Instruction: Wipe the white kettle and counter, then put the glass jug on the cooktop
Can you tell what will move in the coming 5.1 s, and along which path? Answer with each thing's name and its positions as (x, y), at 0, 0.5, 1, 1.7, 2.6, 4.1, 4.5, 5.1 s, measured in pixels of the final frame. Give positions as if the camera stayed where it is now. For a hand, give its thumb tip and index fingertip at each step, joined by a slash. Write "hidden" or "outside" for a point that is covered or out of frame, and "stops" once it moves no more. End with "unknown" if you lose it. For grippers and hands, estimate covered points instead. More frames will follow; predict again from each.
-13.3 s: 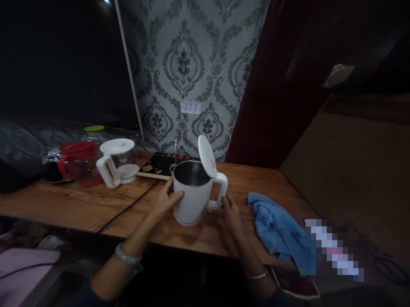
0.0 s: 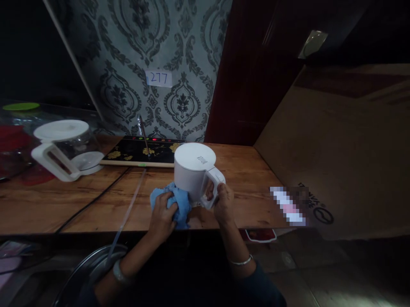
blue cloth: (173, 203) (189, 183) (167, 230) (232, 188) hidden (220, 213) (190, 202) (190, 206)
left hand: (170, 215)/(179, 207) (188, 194)/(186, 186) (173, 221)/(180, 215) (200, 159)/(199, 140) (197, 156)/(204, 149) (198, 164)/(192, 141) (195, 231)/(187, 200) (193, 215)/(201, 197)
right hand: (219, 183)/(210, 194) (211, 186)/(204, 191) (214, 206)/(211, 200) (228, 191)/(241, 175) unknown

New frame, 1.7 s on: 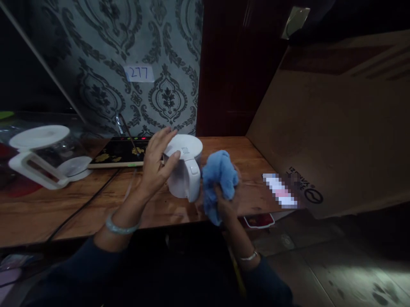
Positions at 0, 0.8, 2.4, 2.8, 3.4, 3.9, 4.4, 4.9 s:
white electric kettle: (184, 167) (185, 163) (181, 164) (174, 163) (174, 163) (175, 166) stops
blue cloth: (218, 179) hidden (210, 205) (175, 198) (180, 201) (153, 183) (163, 186) (163, 197)
left hand: (180, 153)/(178, 134) (180, 150)/(188, 144) (180, 159)/(172, 136) (180, 225)/(170, 196) (183, 210)/(190, 192) (145, 163)/(133, 153) (165, 157)/(166, 150) (162, 170)/(162, 162)

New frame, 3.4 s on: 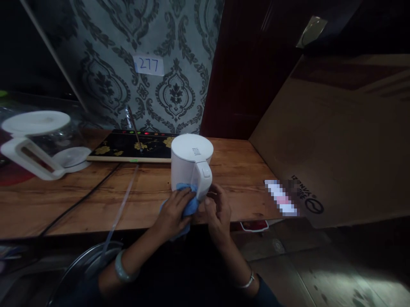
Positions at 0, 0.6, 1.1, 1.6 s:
blue cloth: (186, 203) (159, 182) (167, 186) (167, 196)
left hand: (188, 212)/(196, 194) (153, 160)/(141, 148) (172, 155)/(173, 148) (170, 169)/(168, 160)
right hand: (207, 199)/(209, 184) (198, 191)/(197, 181) (194, 191)/(194, 181) (191, 183)/(191, 180)

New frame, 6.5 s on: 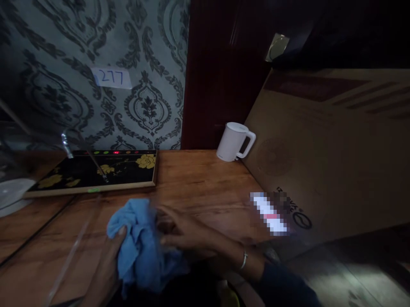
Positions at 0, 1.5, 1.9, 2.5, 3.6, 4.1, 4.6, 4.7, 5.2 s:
blue cloth: hidden (194, 155) (170, 157) (167, 199) (233, 184) (195, 165) (171, 156) (169, 160) (169, 192)
right hand: (161, 236)/(157, 205) (185, 158)/(191, 152) (168, 167)/(166, 160) (168, 215)/(162, 204) (229, 186)/(231, 179) (192, 171)/(192, 164) (165, 164)/(164, 158) (165, 167)/(164, 162) (163, 207)/(161, 198)

